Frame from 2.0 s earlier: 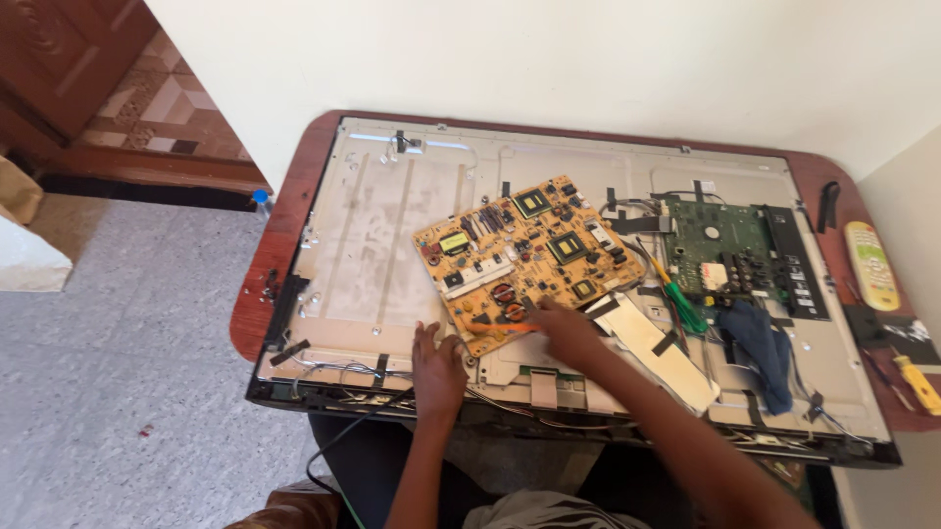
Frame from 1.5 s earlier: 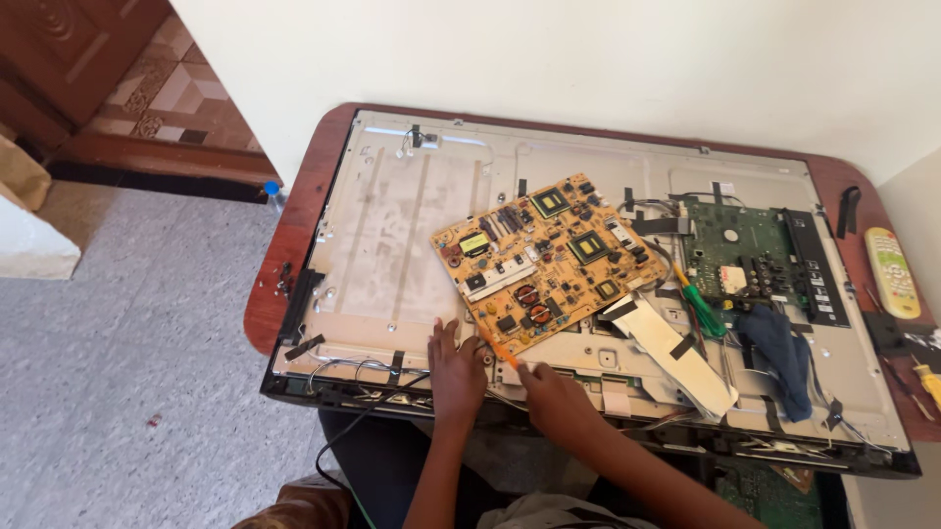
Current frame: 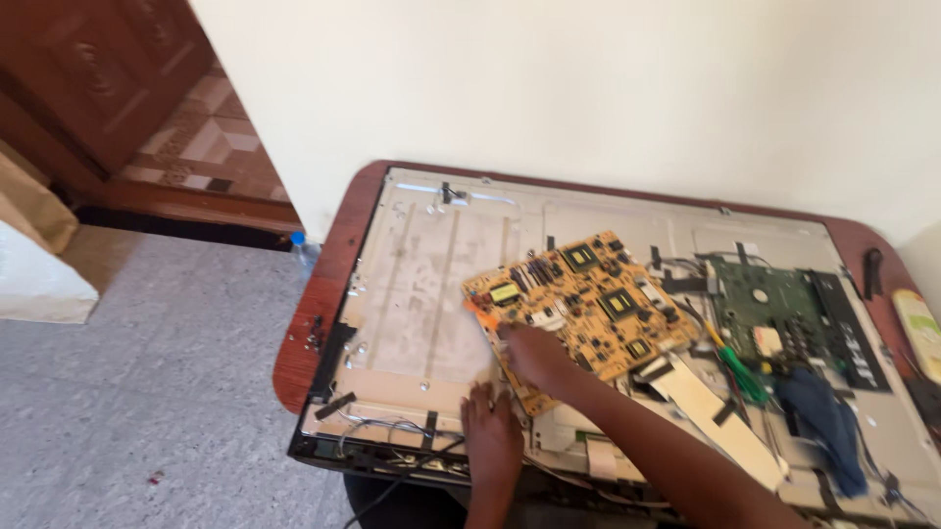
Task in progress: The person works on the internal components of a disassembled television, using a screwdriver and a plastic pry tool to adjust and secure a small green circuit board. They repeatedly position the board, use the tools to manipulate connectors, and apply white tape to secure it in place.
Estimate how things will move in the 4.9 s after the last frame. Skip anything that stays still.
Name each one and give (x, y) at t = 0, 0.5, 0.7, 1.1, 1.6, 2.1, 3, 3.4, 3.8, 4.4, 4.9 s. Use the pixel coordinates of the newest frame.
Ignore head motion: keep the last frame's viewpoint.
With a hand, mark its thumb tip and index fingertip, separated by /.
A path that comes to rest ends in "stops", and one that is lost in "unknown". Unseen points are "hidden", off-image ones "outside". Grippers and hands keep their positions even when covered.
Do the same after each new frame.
yellow power circuit board: (579, 316) (579, 316) (579, 316) (579, 316) (580, 317) (577, 291) (464, 265) (443, 270) stops
orange toothbrush: (488, 320) (517, 289) (514, 293) (491, 307) (517, 307) (872, 401) (761, 384) (768, 389) (770, 398) (764, 410) (725, 426)
left hand: (509, 416)/(506, 392) (507, 412)/(503, 391) (504, 409)/(500, 389) (504, 406)/(498, 384) (488, 319)/(488, 337) (512, 294)/(513, 285) (417, 323)/(409, 311) (427, 318)/(402, 307) (433, 323)/(406, 305) (425, 348)/(429, 368) (567, 429)/(556, 382)
right hand: (508, 354)/(503, 331) (516, 326)/(518, 302) (504, 338)/(507, 321) (506, 326)/(492, 306) (522, 322)/(512, 313) (850, 434)/(854, 412) (748, 422)/(750, 399) (756, 429)/(759, 408) (760, 437)/(761, 415) (757, 448)/(757, 429) (695, 478)/(727, 453)

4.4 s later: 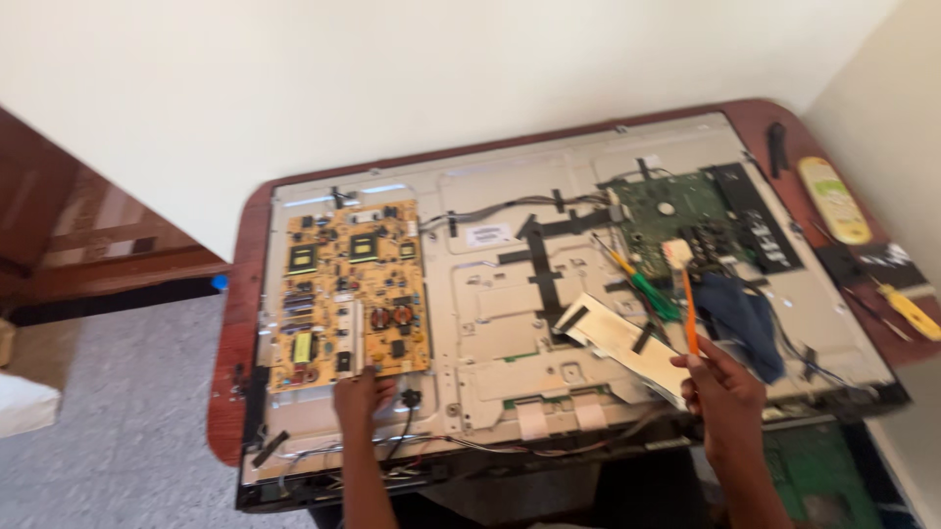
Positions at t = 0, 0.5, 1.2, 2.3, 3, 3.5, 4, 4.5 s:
orange toothbrush: (691, 320) (675, 344) (615, 288) (418, 314) (600, 362) (605, 408) (682, 337) (711, 355)
wide white foil flat cable: (625, 344) (625, 344) (562, 282) (533, 286) stops
left hand: (371, 353)/(384, 370) (525, 387)/(506, 347) (512, 366)/(492, 335) (362, 377)/(318, 358) (421, 367)/(402, 335) (506, 406)/(468, 360) (492, 409)/(463, 357) (495, 410)/(462, 358)
right hand: (694, 357)/(694, 337) (652, 397)/(678, 364) (611, 300)/(623, 284) (444, 307)/(442, 314) (621, 378)/(616, 373) (623, 434)/(613, 408) (702, 347)/(691, 332) (634, 362)/(631, 346)

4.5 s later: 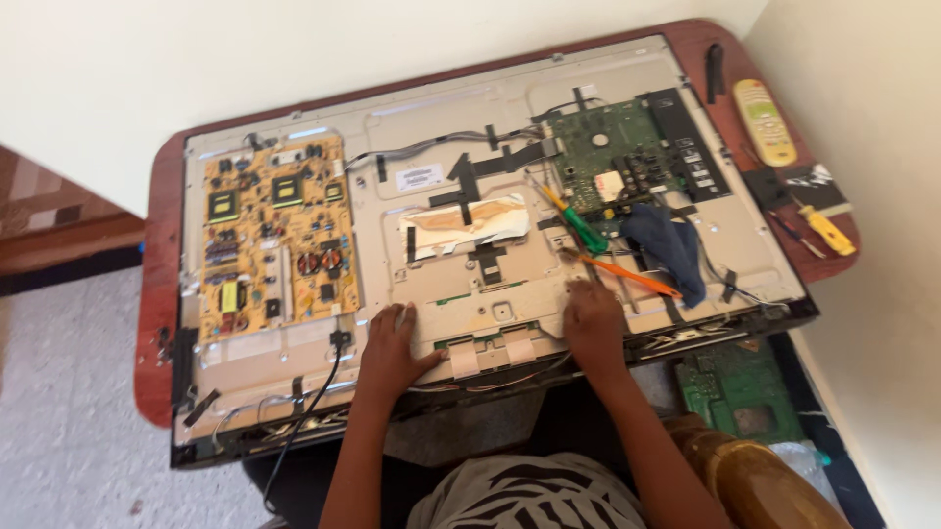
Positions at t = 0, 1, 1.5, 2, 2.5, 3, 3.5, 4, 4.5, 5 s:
green-handled screwdriver: (573, 219) (642, 252) (633, 289) (616, 286) (664, 301) (690, 313) (698, 317) (685, 320) (610, 342) (596, 316)
metal cover plate: (488, 314) (498, 310) (493, 314) (499, 308) (493, 310) (506, 295) (373, 206) stops
left hand: (443, 355)/(408, 307) (415, 376)/(375, 308) (391, 346)/(368, 328) (387, 307)/(395, 323) (373, 310)/(388, 320) (387, 308)/(397, 316) (362, 291)/(360, 276) (381, 266)/(377, 254) (375, 267)/(365, 272) (443, 319)/(439, 306)
right hand: (574, 298)/(570, 282) (610, 248)/(605, 253) (616, 304)/(614, 302) (609, 295)/(620, 303) (644, 306)/(644, 301) (665, 314)/(663, 306) (672, 312)/(668, 307) (663, 321)/(665, 312) (614, 370)/(625, 329) (603, 337)/(609, 305)

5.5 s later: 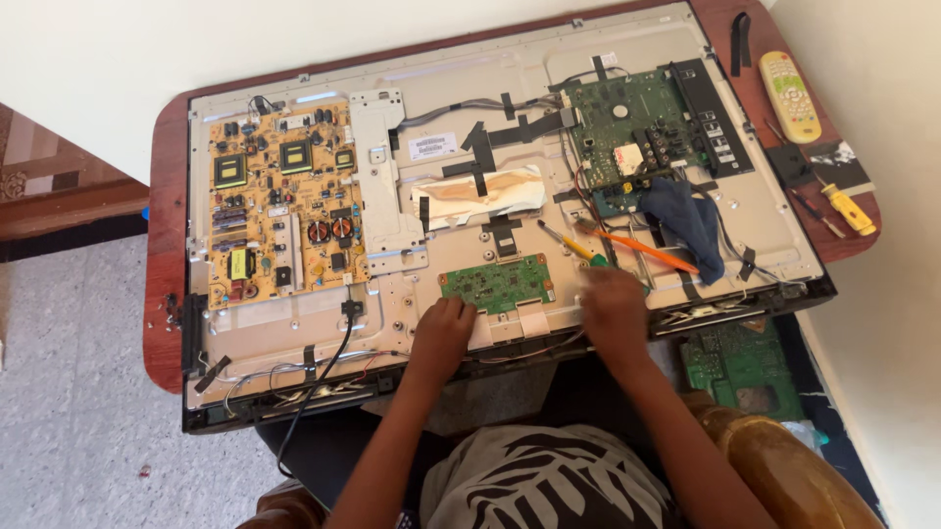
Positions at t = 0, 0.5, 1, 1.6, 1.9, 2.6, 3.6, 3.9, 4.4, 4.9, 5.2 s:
orange toothbrush: (640, 248) (640, 248) (640, 248) (640, 248) (640, 248) (640, 248) (629, 219) (546, 296) (550, 271) (546, 279) (544, 277)
left hand: (462, 323)/(466, 313) (475, 318)/(466, 313) (454, 312)/(457, 309) (466, 301)/(466, 297) (477, 305)/(467, 302) (473, 335)/(455, 328) (528, 333)/(522, 312) (504, 326)/(476, 278) (503, 325)/(449, 281) (461, 327)/(449, 275) (466, 331)/(444, 264)
right hand: (583, 289)/(578, 269) (536, 311)/(529, 304) (533, 312)/(529, 310) (538, 294)/(532, 296) (544, 300)/(545, 295) (537, 319)/(552, 304) (633, 264)/(631, 261) (561, 336)/(556, 310) (572, 330)/(568, 293) stops

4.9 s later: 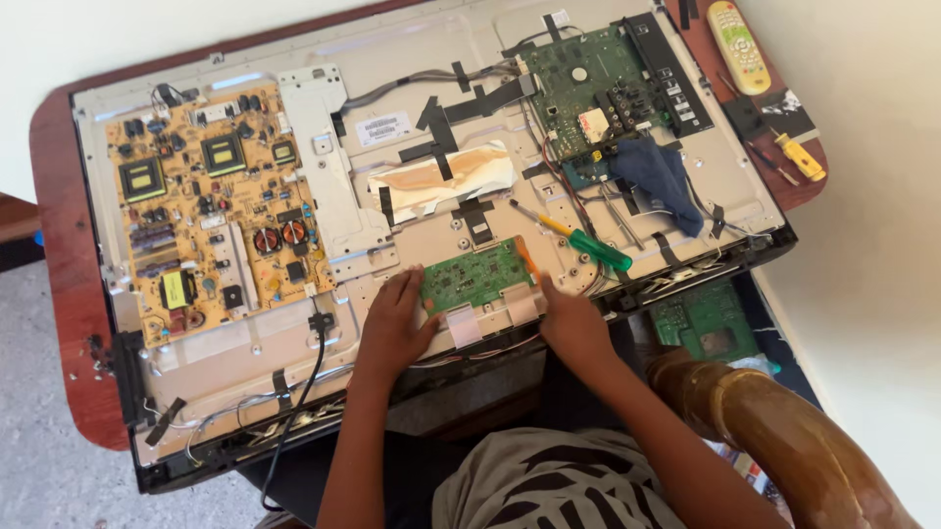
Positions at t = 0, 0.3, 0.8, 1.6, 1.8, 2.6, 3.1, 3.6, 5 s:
orange toothbrush: (529, 263) (528, 259) (535, 284) (523, 259) (519, 288) (524, 274) (496, 278) (476, 291) (434, 268)
short pale ribbon cable: (519, 304) (519, 304) (519, 304) (519, 304) (519, 304) (526, 321) (531, 333) (533, 332) (522, 305)
left hand: (438, 319)/(418, 267) (444, 323)/(411, 255) (436, 317)/(408, 260) (438, 313)/(415, 266) (462, 316)/(439, 271) (517, 346)/(505, 304) (507, 364)/(518, 356) (524, 357)/(529, 346) (440, 309)/(409, 272)
right hand: (551, 316)/(543, 273) (549, 310)/(543, 267) (550, 331)/(547, 286) (544, 333)/(542, 282) (542, 329)/(532, 283) (556, 318)/(533, 284) (548, 305)/(507, 279) (531, 295)/(484, 284) (461, 323)/(448, 278)

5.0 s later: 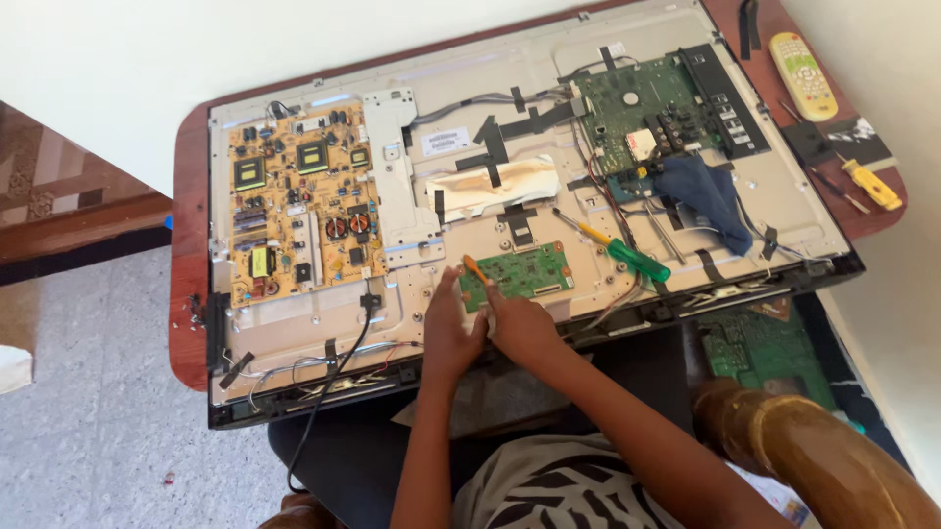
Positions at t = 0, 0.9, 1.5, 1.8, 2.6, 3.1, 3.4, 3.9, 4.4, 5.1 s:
orange toothbrush: (479, 273) (489, 280) (500, 281) (503, 288) (509, 273) (482, 278) (491, 267) (475, 271) (465, 304) (515, 295)
left hand: (481, 312)/(455, 273) (458, 317)/(436, 270) (461, 321)/(450, 274) (461, 318)/(431, 267) (458, 318)/(438, 270) (457, 313)/(437, 265) (458, 310)/(438, 265) (459, 313)/(436, 262) (458, 315)/(427, 259) (454, 317)/(435, 262)
right hand: (501, 331)/(493, 286) (515, 324)/(505, 285) (528, 331)/(516, 296) (535, 328)/(521, 298) (531, 317)/(521, 282) (513, 315)/(493, 290) (516, 309)/(496, 280) (513, 299)/(492, 274) (496, 332)/(484, 306) (544, 340)/(524, 312)

